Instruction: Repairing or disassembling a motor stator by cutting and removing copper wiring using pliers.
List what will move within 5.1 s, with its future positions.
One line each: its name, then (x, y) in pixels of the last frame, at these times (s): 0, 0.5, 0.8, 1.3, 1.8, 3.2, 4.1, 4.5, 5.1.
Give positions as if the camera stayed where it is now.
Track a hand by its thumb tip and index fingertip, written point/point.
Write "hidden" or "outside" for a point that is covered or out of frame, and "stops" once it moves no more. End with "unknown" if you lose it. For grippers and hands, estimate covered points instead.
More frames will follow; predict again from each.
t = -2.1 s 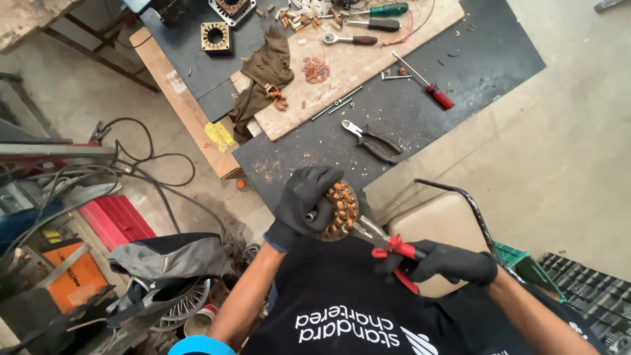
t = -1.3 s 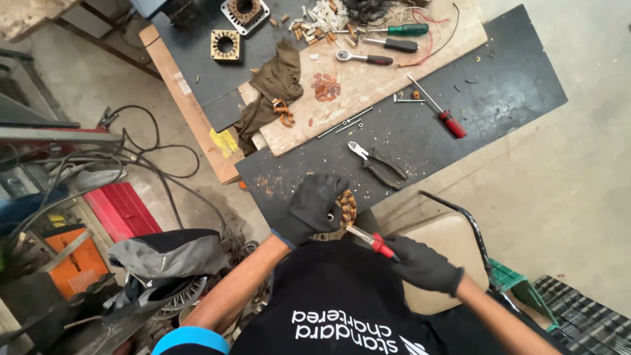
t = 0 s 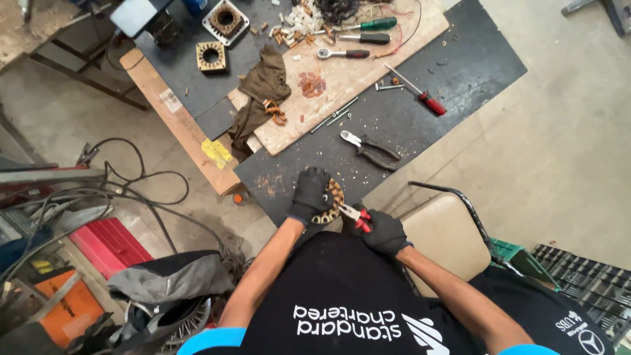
round motor stator with copper windings: (326, 201) (326, 202) (326, 200) (319, 195) (321, 197) (328, 188) stops
red-handled pliers: (359, 218) (360, 214) (352, 227) (341, 229) (339, 232) (341, 233) (348, 228) stops
left hand: (329, 195)/(326, 182) (324, 195)/(321, 183) (326, 191)/(332, 179) (318, 188)/(330, 171) (319, 189)/(332, 174) (329, 175)/(333, 169) (332, 176)/(331, 173) (329, 172)/(330, 172) (332, 176)/(331, 174)
right hand: (360, 232)/(367, 221) (364, 229)/(368, 213) (358, 244)/(356, 237) (347, 248)/(339, 242) (348, 245)/(337, 247) (343, 259)/(340, 254) (348, 249)/(343, 245) (347, 249)/(341, 244) (345, 250)/(339, 236)

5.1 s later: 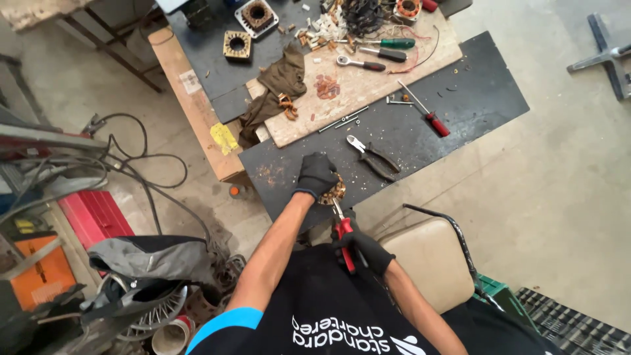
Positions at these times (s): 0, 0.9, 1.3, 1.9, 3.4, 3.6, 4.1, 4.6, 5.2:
round motor stator with copper windings: (330, 188) (332, 179) (330, 181) (328, 170) (338, 183) stops
red-handled pliers: (343, 226) (353, 211) (353, 208) (369, 191) (354, 213) stops
right hand: (337, 244)/(333, 232) (344, 218)/(339, 220) (348, 212)/(340, 223) (369, 204)/(360, 209) (349, 223)/(339, 226) (348, 221)/(340, 219) (347, 226)/(340, 219) stops

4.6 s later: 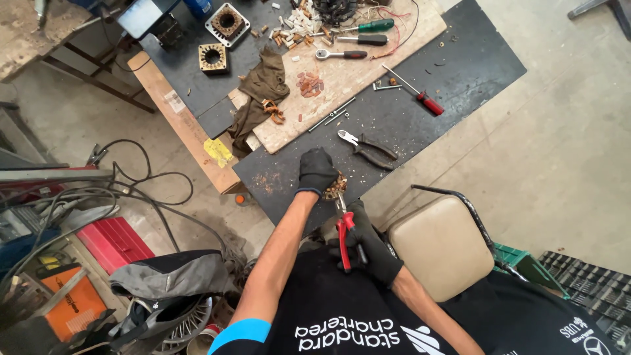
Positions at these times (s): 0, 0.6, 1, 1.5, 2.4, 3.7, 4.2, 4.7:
round motor stator with copper windings: (333, 184) (333, 185) (333, 187) (329, 188) (332, 185) (329, 199) (324, 193) (324, 194)
red-handled pliers: (345, 221) (343, 222) (343, 223) (351, 230) (359, 212) (361, 219) (364, 211) (354, 223)
left hand: (329, 165)/(330, 166) (330, 166)/(330, 166) (333, 168)/(331, 166) (323, 179)/(329, 168) (325, 176)/(337, 163) (346, 169)/(334, 155) (342, 162)/(334, 155) (337, 165)/(322, 137)
right hand: (340, 238)/(333, 232) (338, 236)/(329, 230) (337, 241)/(335, 227) (353, 253)/(355, 254) (367, 224)/(353, 233) (363, 233)/(365, 229) (368, 223)/(367, 221) (352, 232)/(357, 222)

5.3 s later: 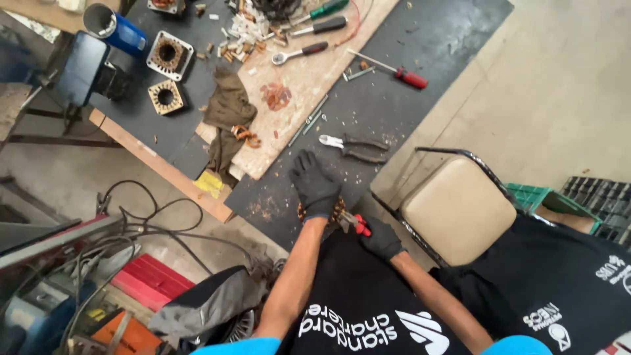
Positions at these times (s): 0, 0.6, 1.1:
left hand: (332, 183)/(311, 157) (331, 175)/(306, 145) (333, 172)/(308, 146)

